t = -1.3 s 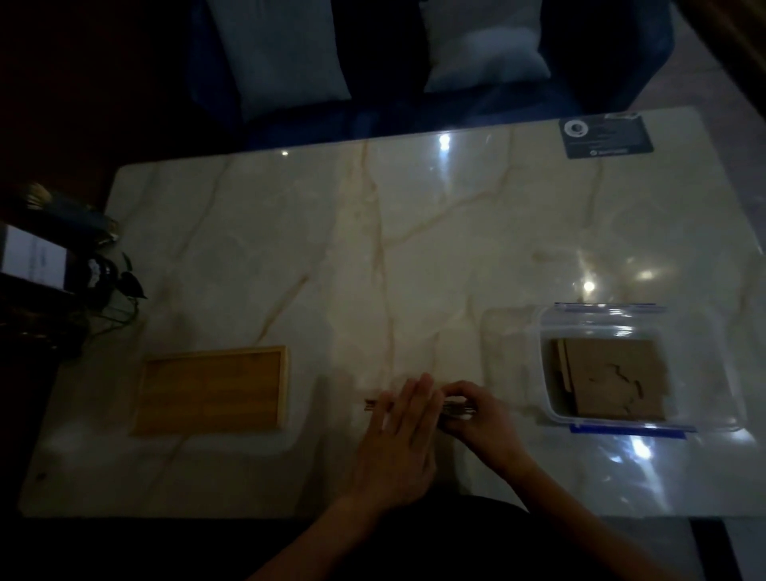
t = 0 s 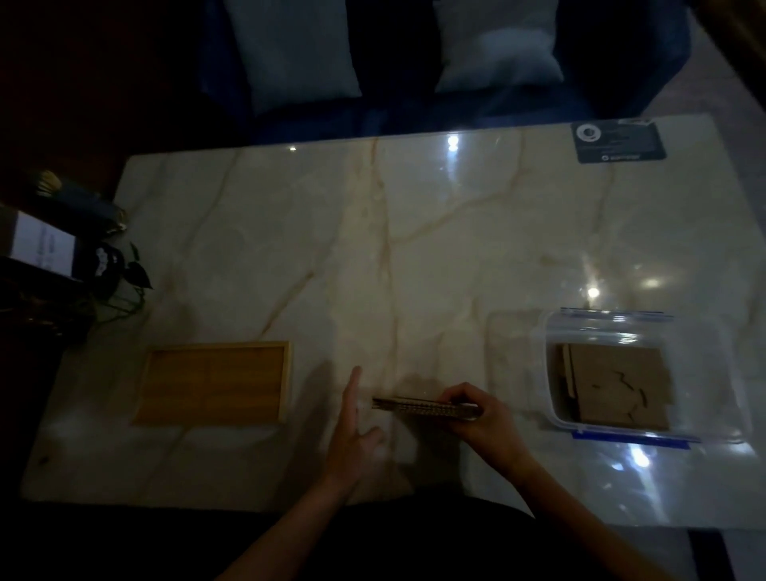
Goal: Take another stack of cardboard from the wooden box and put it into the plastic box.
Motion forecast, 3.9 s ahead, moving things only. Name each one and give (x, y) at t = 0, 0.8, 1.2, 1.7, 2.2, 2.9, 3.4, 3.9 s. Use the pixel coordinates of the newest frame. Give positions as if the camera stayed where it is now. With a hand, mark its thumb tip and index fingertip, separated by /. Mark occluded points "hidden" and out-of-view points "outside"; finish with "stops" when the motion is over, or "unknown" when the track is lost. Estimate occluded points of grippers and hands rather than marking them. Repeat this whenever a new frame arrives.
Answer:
stack of brown cardboard pieces: (427, 409) (427, 406) (423, 429) (431, 473) (531, 444) (648, 377) (624, 380) (619, 384)
left hand: (381, 436)/(360, 370) (395, 409)/(394, 399) (389, 432)/(389, 424) (399, 467)/(398, 443) (492, 438)/(490, 416) (629, 373)/(608, 352) (606, 373)/(580, 363) (592, 379)/(570, 370)
right hand: (442, 424)/(442, 407) (443, 421)/(448, 404) (436, 445)/(444, 433) (446, 478)/(464, 455) (571, 454)/(584, 424) (688, 378)/(691, 352) (656, 376)/(657, 379) (648, 383)/(649, 392)

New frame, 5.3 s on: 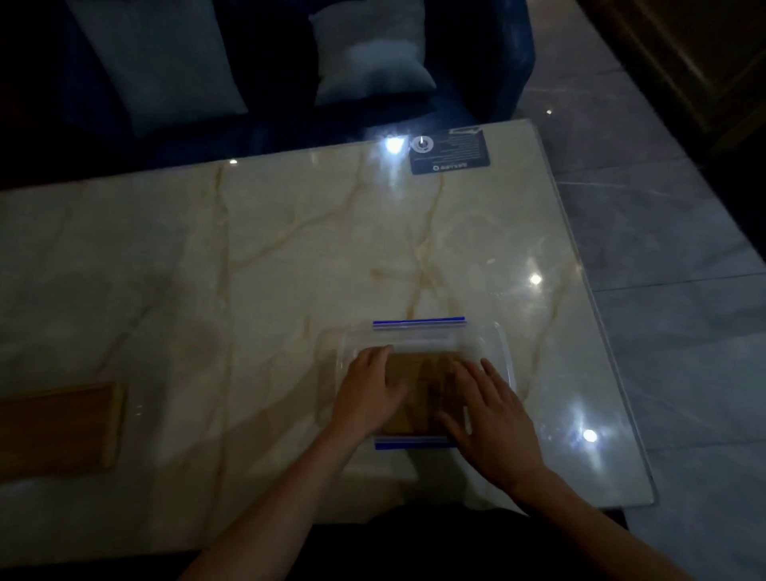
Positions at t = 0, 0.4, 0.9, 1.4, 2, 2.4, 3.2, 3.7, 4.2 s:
left hand: (404, 376)/(387, 340) (421, 385)/(413, 342) (422, 389)/(413, 346) (457, 369)/(448, 344) (435, 368)/(424, 331) (396, 383)/(382, 363) (398, 389)/(382, 370) (396, 391)/(386, 371) (394, 388)/(379, 368)
right hand: (441, 408)/(455, 361) (422, 439)/(451, 382) (422, 438)/(445, 385) (421, 438)/(440, 386) (423, 441)/(440, 383) (434, 433)/(462, 374) (426, 432)/(463, 361) (424, 435)/(463, 352) (422, 437)/(460, 354)

